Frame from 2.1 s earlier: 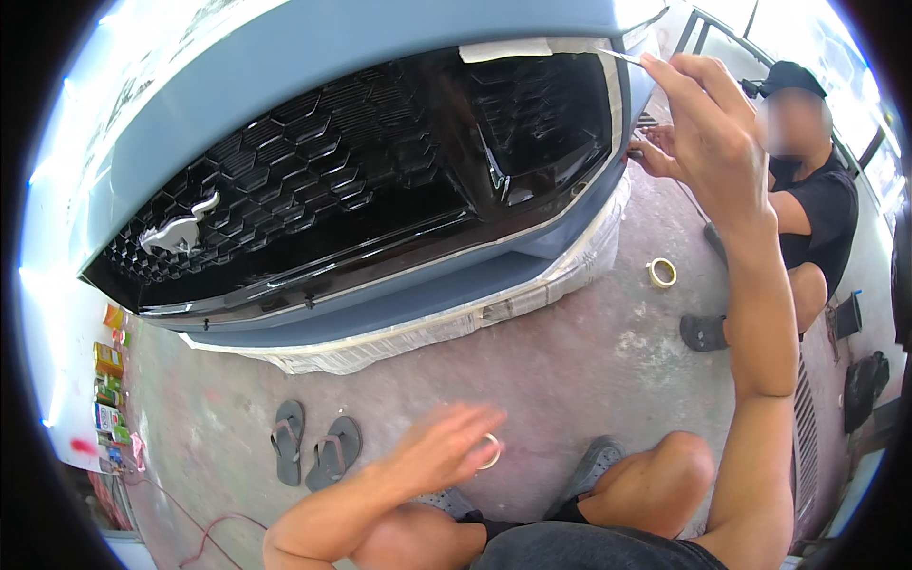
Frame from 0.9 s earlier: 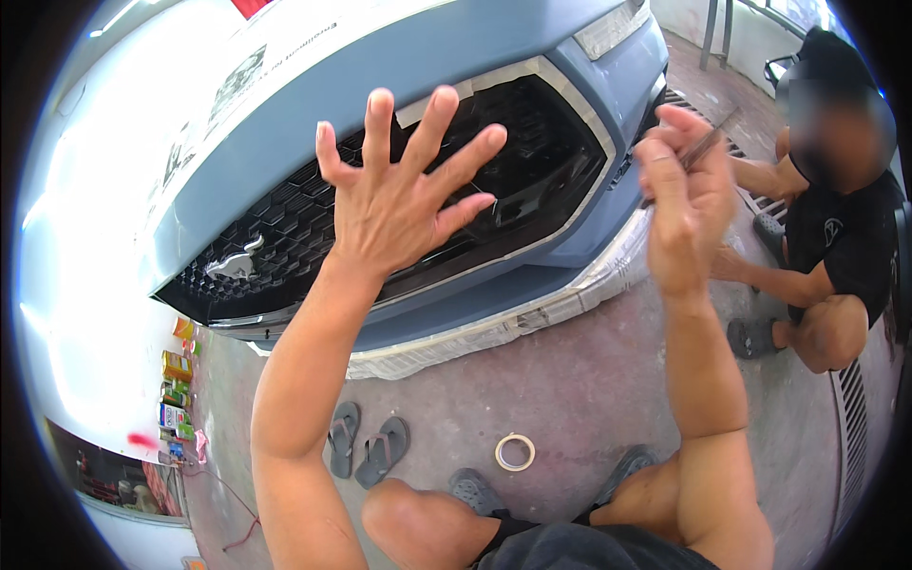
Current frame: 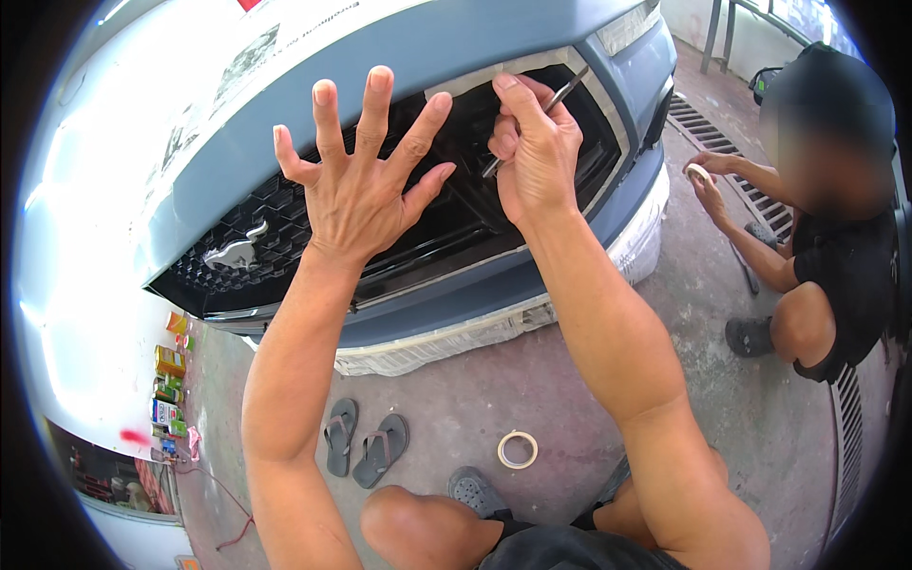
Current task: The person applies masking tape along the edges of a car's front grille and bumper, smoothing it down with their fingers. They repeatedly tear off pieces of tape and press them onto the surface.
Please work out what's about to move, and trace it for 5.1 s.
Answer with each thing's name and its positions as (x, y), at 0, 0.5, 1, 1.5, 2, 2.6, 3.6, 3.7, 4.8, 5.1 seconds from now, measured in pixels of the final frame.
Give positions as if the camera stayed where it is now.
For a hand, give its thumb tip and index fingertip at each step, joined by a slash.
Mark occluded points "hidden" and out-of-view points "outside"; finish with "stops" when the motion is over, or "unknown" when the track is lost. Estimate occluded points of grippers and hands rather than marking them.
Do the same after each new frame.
roll of masking tape: (517, 450) (517, 450) (517, 450) (517, 450) (517, 450) (517, 450) (517, 450) (517, 450) (537, 403) (638, 406)
thin metal hand tool: (542, 115) (542, 111) (487, 157) (498, 127) (536, 104) (624, 236) (496, 384) (498, 385) (528, 383) (652, 385)
dark gray flip-flop: (379, 450) (379, 450) (379, 450) (379, 450) (379, 450) (379, 450) (379, 450) (379, 450) (398, 430) (425, 435)
dark gray flip-flop: (339, 436) (339, 436) (339, 436) (339, 436) (339, 436) (339, 436) (339, 436) (339, 436) (351, 401) (389, 386)
left hand: (447, 167)/(443, 100) (459, 153)/(455, 89) (452, 319)/(396, 233) (466, 400)/(435, 351) (477, 395)/(451, 350) (455, 375)/(431, 336) (379, 433)/(358, 420) (378, 448)/(358, 434) (386, 429)/(382, 425) (408, 425)/(409, 420)
right hand: (502, 80)/(507, 86) (506, 62)/(521, 79) (502, 63)/(506, 79) (442, 91)/(472, 91) (495, 71)/(524, 78) (567, 228)/(585, 217) (504, 393)/(496, 389) (509, 392)/(502, 388) (544, 385)/(530, 379) (655, 398)/(657, 388)

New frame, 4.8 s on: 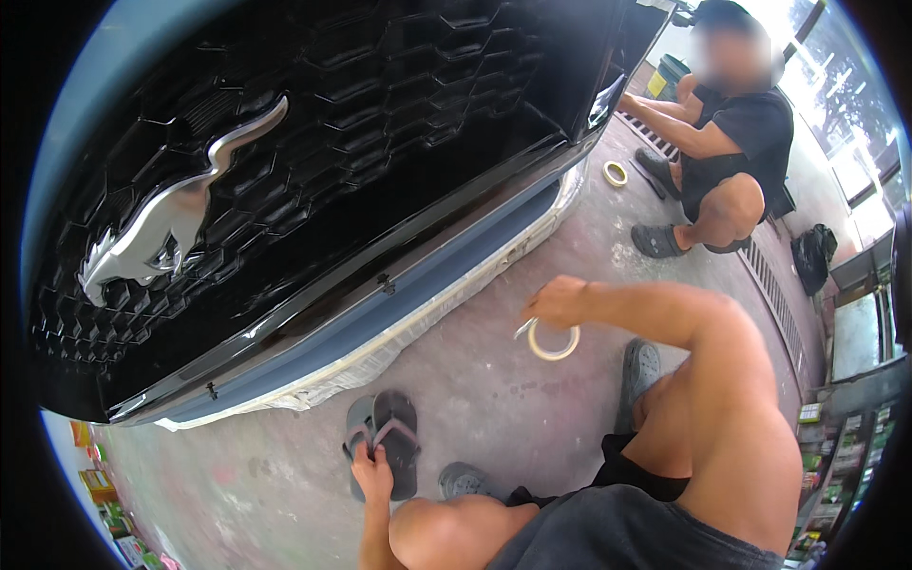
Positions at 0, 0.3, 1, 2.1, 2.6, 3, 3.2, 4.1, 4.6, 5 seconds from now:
roll of masking tape: (553, 338) (624, 309) (626, 322) stops
thin metal hand tool: (526, 325) (625, 289) (707, 396) hidden hidden hidden hidden hidden (684, 400) (682, 399)
dark gray flip-flop: (396, 443) (453, 424) (514, 444) (469, 410) (424, 368) (523, 448) (541, 439) (540, 441) (559, 428) (559, 428)
dark gray flip-flop: (361, 436) (421, 392) (531, 477) (538, 462) (517, 455) stops
left hand: (380, 449)/(371, 447) (417, 429)/(413, 424) (496, 478)/(488, 477) (506, 461)/(464, 452) (432, 393)/(393, 393) (487, 461)/(479, 436) (507, 463)/(499, 445) (508, 477)/(506, 492) (532, 463)/(516, 472) (515, 494)/(507, 502)
right hand: (547, 319)/(525, 320) (633, 298)/(630, 290) (701, 397)/(710, 394) (693, 405)/(699, 403) (711, 401)/(719, 398) (715, 408)/(721, 405) (716, 407)/(722, 405) (704, 390)/(709, 389) (682, 406)/(686, 408) (681, 405)/(686, 406)

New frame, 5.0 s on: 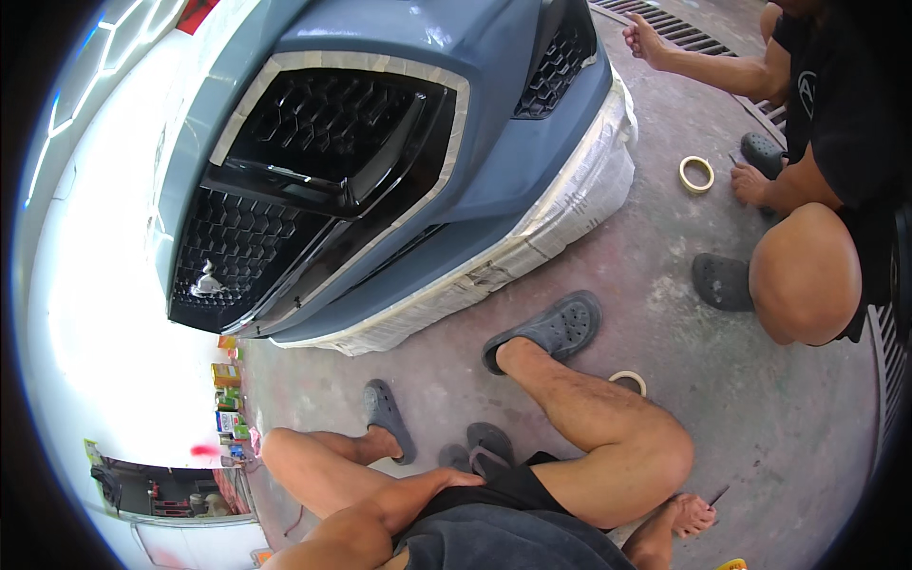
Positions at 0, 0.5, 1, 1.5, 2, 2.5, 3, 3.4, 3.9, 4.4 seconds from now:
thin metal hand tool: (715, 499) (711, 513) (726, 502) (720, 501) (728, 493) (733, 484) stops
left hand: (478, 485)/(479, 488) (479, 484)/(473, 483) (494, 443)/(478, 420) (492, 447)/(463, 445) (504, 442)/(484, 432) (431, 343)/(421, 341) (506, 393)/(515, 386) (512, 406)/(523, 396) (519, 398)/(531, 384) (533, 404)/(543, 398)
right hand: (709, 506)/(715, 509) (710, 514)/(719, 516) (721, 512)/(729, 513) (710, 510)/(715, 513) (718, 503)/(724, 507) (721, 496)/(726, 500) (720, 492)/(726, 496) (718, 490)/(724, 493) (719, 505)/(722, 510) (725, 491)/(729, 495)

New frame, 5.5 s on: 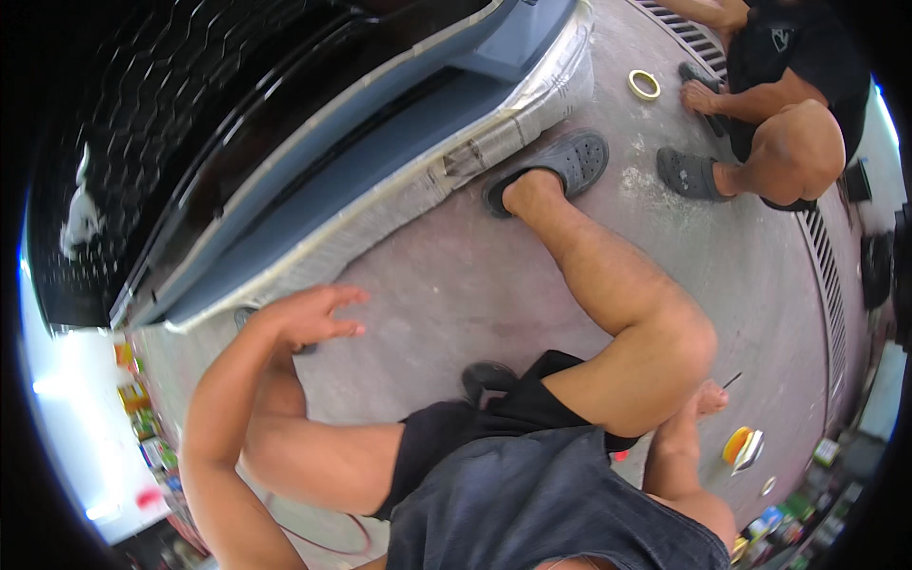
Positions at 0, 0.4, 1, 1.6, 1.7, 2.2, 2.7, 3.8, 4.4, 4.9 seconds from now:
roll of masking tape: (626, 275) (626, 275) (626, 275) (626, 275) (626, 275) (359, 205) (329, 285) (288, 250) (295, 216) (309, 196)
thin metal hand tool: (730, 382) (707, 358) (658, 314) (602, 287) (585, 279) (389, 202) (360, 256) (372, 341) stops
left hand: (361, 334)/(361, 300) (346, 328)/(347, 308) (287, 303)/(293, 293) (292, 291)/(300, 282) (280, 308)/(288, 297) (321, 296)/(318, 228) (303, 274)/(301, 258) (237, 265)/(234, 254) (255, 281)/(220, 235) (246, 275)/(229, 237)
right hand: (723, 385)/(726, 388) (681, 324)/(686, 321) (650, 315)/(649, 322) (599, 300)/(605, 291) (611, 289)/(618, 282) (389, 250)/(387, 217) (362, 299)/(354, 286) (286, 275)/(262, 226) (302, 240)/(296, 210) (310, 232)/(298, 209)

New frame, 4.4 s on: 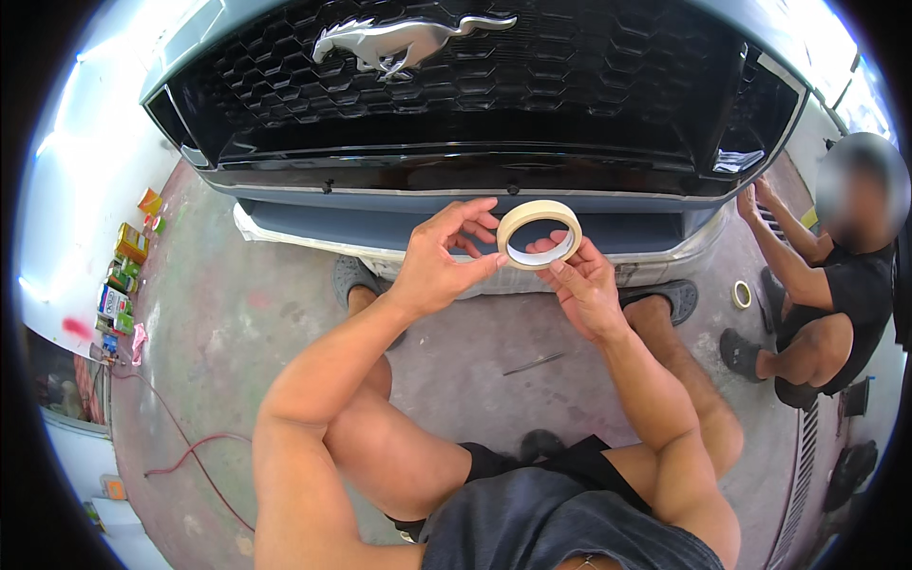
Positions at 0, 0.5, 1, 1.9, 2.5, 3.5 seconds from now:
roll of masking tape: (539, 235) (556, 229) (551, 244) (540, 252) (544, 247) (567, 255)
left hand: (501, 260)/(495, 201) (510, 251)/(510, 211) (537, 282)/(534, 237) (523, 261)/(527, 240) (527, 269)/(529, 248) (534, 266)/(541, 235)
right hand: (555, 259)/(552, 233) (566, 258)/(555, 234) (555, 264)/(542, 240) (533, 296)/(538, 269) (537, 293)/(539, 271) (542, 286)/(553, 253)

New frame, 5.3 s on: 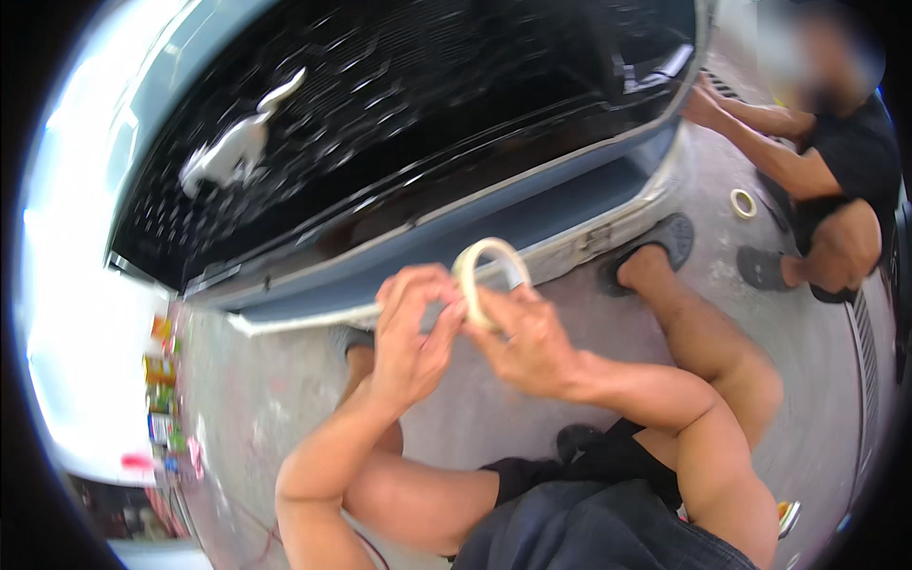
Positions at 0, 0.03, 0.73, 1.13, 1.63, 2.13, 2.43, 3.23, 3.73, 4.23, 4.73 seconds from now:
roll of masking tape: (492, 281) (487, 282) (477, 286) (483, 291) (487, 273) (474, 279) (469, 291) (471, 292) (477, 301) (490, 254) hidden
left hand: (456, 307)/(449, 290) (459, 304)/(449, 286) (425, 314)/(431, 305) (421, 312)/(424, 311) (416, 293)/(411, 251) (453, 304)/(445, 275) (435, 281)/(433, 282) (438, 288)/(418, 295) (447, 301)/(411, 294) (460, 253)/(432, 274) (492, 211)/(463, 223)
right hand: (462, 327)/(457, 294) (465, 325)/(459, 292) (457, 338)/(450, 301) (461, 338)/(464, 310) (466, 320)/(466, 293) (463, 324)/(457, 286) (477, 319)/(461, 272) (468, 320)/(462, 300) (468, 319)/(468, 263) (479, 265)/(472, 252) (538, 249)/(552, 254)

